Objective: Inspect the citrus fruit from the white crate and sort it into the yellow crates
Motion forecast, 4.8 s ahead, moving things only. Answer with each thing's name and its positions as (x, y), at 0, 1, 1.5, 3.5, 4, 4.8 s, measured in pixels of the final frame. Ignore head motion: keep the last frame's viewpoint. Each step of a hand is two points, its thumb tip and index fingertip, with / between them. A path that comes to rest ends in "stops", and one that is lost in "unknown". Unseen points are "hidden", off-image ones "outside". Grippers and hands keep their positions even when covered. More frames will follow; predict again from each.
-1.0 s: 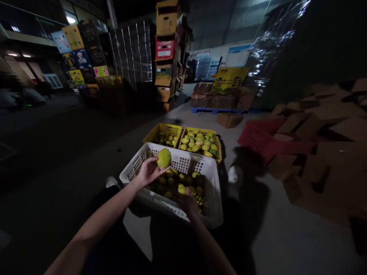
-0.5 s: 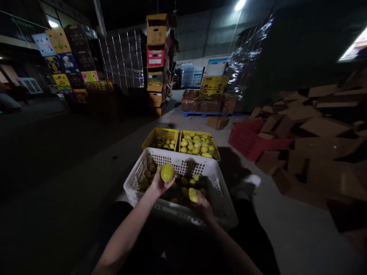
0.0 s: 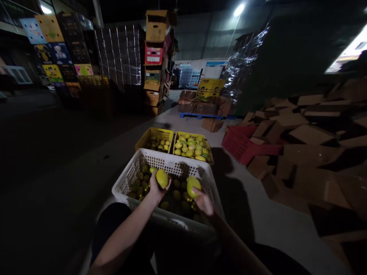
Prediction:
yellow-green lemon: (162, 179) (168, 172) (167, 175) (178, 174) (177, 173) (172, 169)
large yellow-green lemon: (194, 187) (193, 174) (190, 176) hidden (190, 181) (190, 173)
left hand: (159, 170)/(161, 170) (164, 165)/(168, 164) (161, 167)/(166, 166) (176, 165)/(181, 167) (175, 164)/(179, 163) (166, 165)/(172, 162)
right hand: (192, 185)/(190, 182) (197, 169)/(190, 170) (192, 168)/(189, 175) unknown

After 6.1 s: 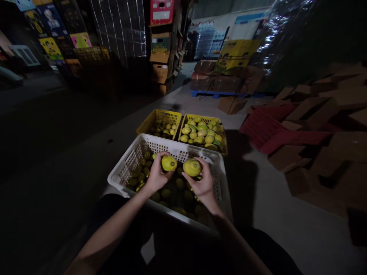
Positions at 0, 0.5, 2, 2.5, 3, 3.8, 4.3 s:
yellow-green lemon: (169, 163) (171, 167) (169, 163) (167, 163) (178, 172) (178, 163) (172, 160)
large yellow-green lemon: (192, 167) (187, 170) (194, 175) (193, 177) (196, 179) (198, 170) (196, 175)
left hand: (173, 169)/(168, 156) (169, 172)/(171, 160) (165, 160)/(170, 156) (163, 156)/(169, 154) (179, 157)/(185, 160) (175, 153)/(183, 152) (167, 155)/(176, 155)
right hand: (184, 171)/(194, 159) (181, 173)/(188, 161) (196, 167)/(192, 169) (194, 168)/(187, 171) (202, 167)/(195, 167) (204, 163)/(198, 162) (200, 167)/(196, 167)

